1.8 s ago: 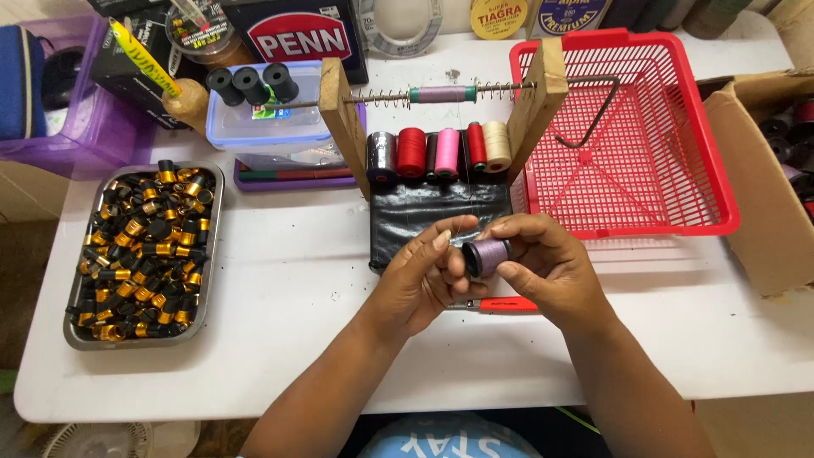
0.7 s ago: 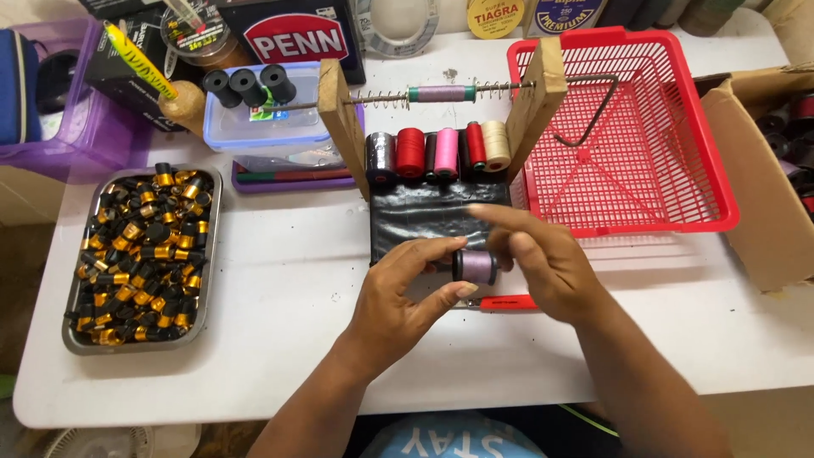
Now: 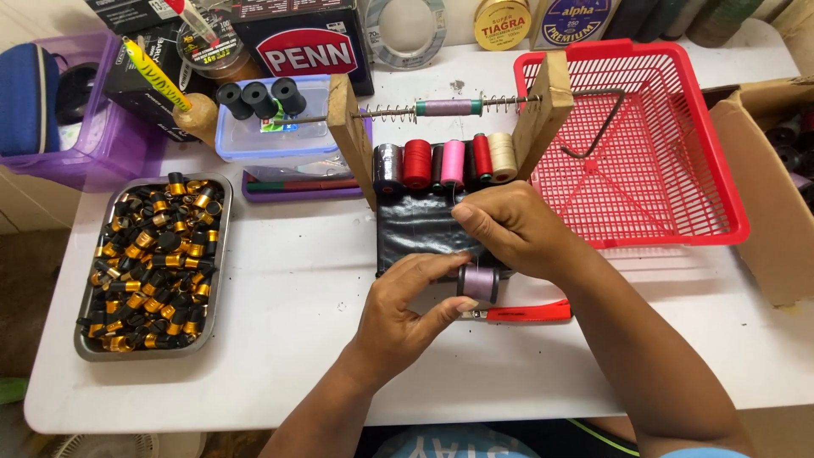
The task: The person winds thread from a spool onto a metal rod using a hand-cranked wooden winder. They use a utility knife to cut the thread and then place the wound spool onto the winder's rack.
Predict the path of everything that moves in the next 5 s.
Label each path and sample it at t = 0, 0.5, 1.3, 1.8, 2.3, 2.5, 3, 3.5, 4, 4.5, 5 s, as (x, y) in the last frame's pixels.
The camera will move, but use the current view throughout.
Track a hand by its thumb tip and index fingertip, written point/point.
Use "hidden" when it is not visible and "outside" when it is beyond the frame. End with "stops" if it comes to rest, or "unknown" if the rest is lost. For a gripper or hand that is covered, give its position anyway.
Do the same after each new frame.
black spool of lilac thread: (478, 282) (481, 295) (488, 305) (478, 285) (490, 300) (501, 315) (483, 294) (506, 341) (511, 374) (501, 382) (489, 350)
left hand: (472, 299)/(468, 255) (473, 314)/(470, 271) (482, 324)/(478, 278) (478, 303)/(467, 264) (486, 320)/(481, 280) (494, 336)/(496, 297) (482, 312)/(474, 280) (500, 360)/(496, 324) (505, 392)/(507, 362) (494, 397)/(496, 372) (477, 369)/(484, 333)
right hand: (458, 203)/(491, 247) (460, 214)/(509, 229) (472, 189)/(523, 216) (508, 171)/(562, 217) (504, 168)/(553, 213) (500, 157)/(549, 198) (511, 170)/(567, 217) (558, 184)/(518, 122) (580, 110)/(583, 96) (475, 110)/(459, 92) (480, 96)/(469, 64)

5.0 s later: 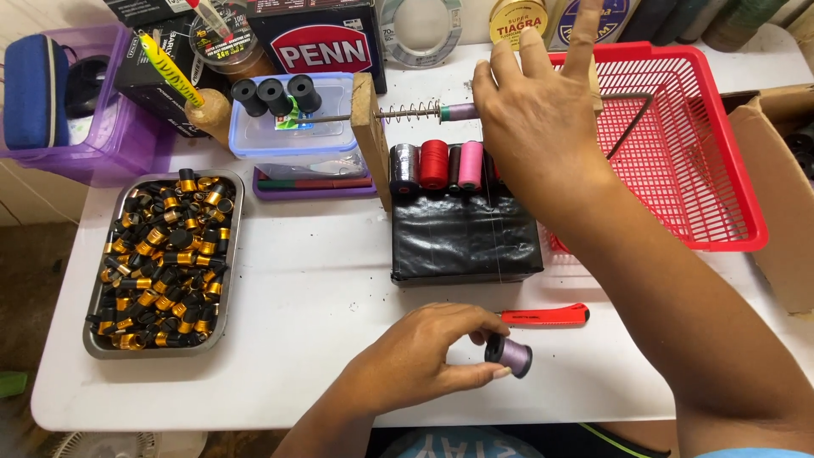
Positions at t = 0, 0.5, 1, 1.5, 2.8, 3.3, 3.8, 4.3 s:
black spool of lilac thread: (510, 355) (498, 325) (470, 302) (458, 276) (471, 288) (472, 276) (488, 277) (480, 262)
red utility knife: (529, 317) (529, 317) (529, 317) (529, 317) (599, 285) (538, 260) (549, 258) (528, 249)
left hand: (498, 374)/(504, 337) (495, 344)/(491, 309) (468, 319)/(461, 287) (457, 298)/(451, 264) (467, 308)/(462, 273) (471, 296)/(456, 203) (482, 294)/(492, 249) (472, 276)/(480, 245)
right hand: (501, 97)/(490, 64) (488, 140)/(498, 75) (504, 99)/(484, 58) (500, 136)/(499, 55) (594, 302)/(599, 277) (545, 267)/(546, 251) (562, 265)/(561, 252) (540, 255)/(545, 239)

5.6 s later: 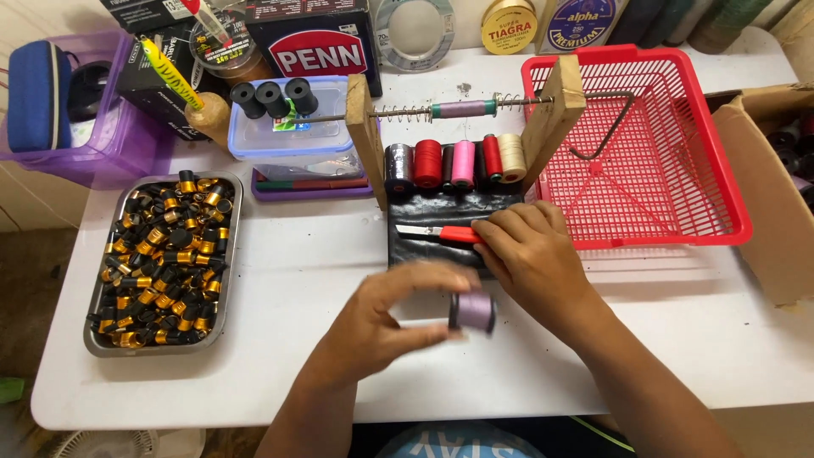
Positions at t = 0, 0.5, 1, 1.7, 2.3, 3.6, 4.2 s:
black spool of lilac thread: (473, 312) (477, 267) (720, 163) (589, 95) stops
left hand: (461, 336)/(465, 287) (461, 287)/(464, 246) (528, 354)/(530, 307) (540, 351)/(543, 333) (541, 347)/(540, 331) (534, 347)/(512, 349) (534, 346)/(515, 348)
right hand: (477, 240)/(478, 227) (493, 286)/(488, 245) (710, 199)/(753, 170) (589, 107)/(589, 74) (606, 95)/(601, 96) (456, 242)/(462, 233) (453, 248)/(461, 229)

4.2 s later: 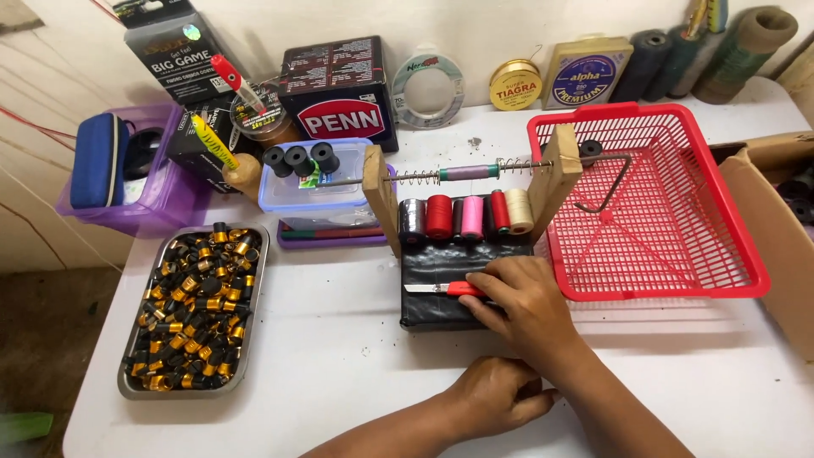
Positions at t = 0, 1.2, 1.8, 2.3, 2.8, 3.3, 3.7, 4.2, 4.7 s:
red utility knife: (463, 289) (472, 289) (470, 288) (470, 288) (470, 288) (467, 287) (474, 301) (467, 286) (461, 283)
left hand: (550, 397)/(531, 400) (555, 398)/(556, 388) (569, 410)/(570, 401) (568, 411)/(569, 403) (567, 413)/(569, 404) (566, 410)/(543, 409) (558, 411)/(562, 386) (568, 407)/(565, 402) (558, 409)/(556, 399)
right hand: (465, 297)/(473, 278) (500, 278)/(503, 258) (475, 242)/(492, 212) (476, 240)/(478, 200) (481, 245)/(481, 190) (473, 296)/(493, 285) (453, 300)/(493, 262) (499, 299)/(501, 278) (452, 296)/(477, 246)

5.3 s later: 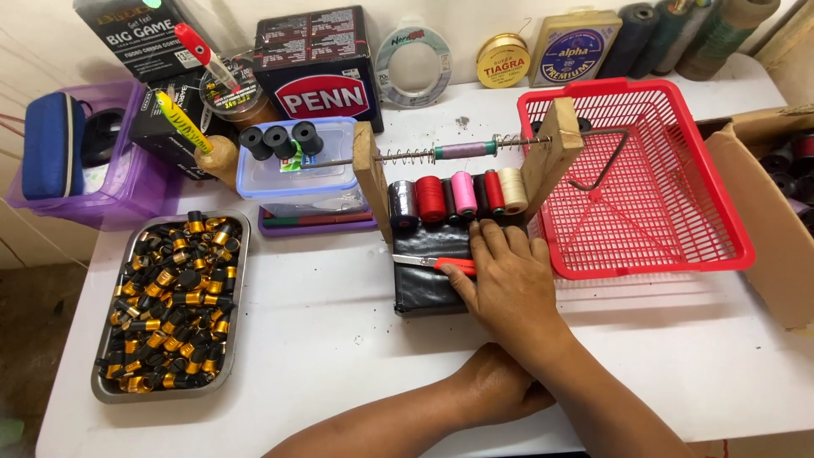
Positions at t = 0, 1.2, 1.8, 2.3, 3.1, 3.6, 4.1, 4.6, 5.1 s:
red utility knife: (455, 265) (473, 278) stops
left hand: (554, 386)/(554, 365) (485, 258)/(492, 251) (471, 267)/(479, 265) (484, 276)/(493, 270) (452, 263)/(458, 245) (498, 282)/(506, 278) (484, 270)/(492, 271) (492, 287)/(494, 286) (503, 296)/(507, 302)
right hand: (441, 267)/(476, 222) (513, 278)/(487, 282) (463, 297)/(487, 270) (479, 286)/(484, 284) (506, 284)/(512, 286) (499, 288)/(493, 293) (490, 294)/(487, 298) (542, 248)/(537, 229) (493, 168)/(475, 138)

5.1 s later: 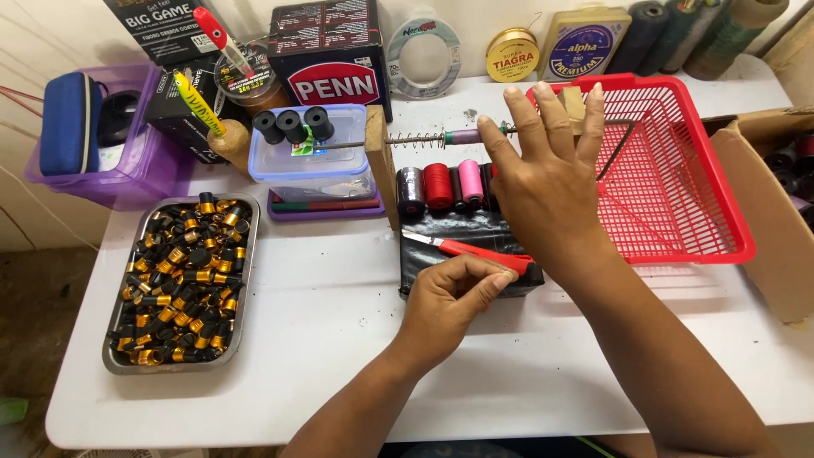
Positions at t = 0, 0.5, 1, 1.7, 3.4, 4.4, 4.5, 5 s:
left hand: (506, 277)/(509, 283) (483, 258)/(490, 259) (460, 243)/(468, 245) (467, 246)/(475, 247) (471, 245)/(477, 247) (475, 245)/(479, 248) stops
right hand: (500, 154)/(484, 124) (497, 142)/(479, 106) (487, 126)/(482, 94) (479, 122)/(477, 92) unknown

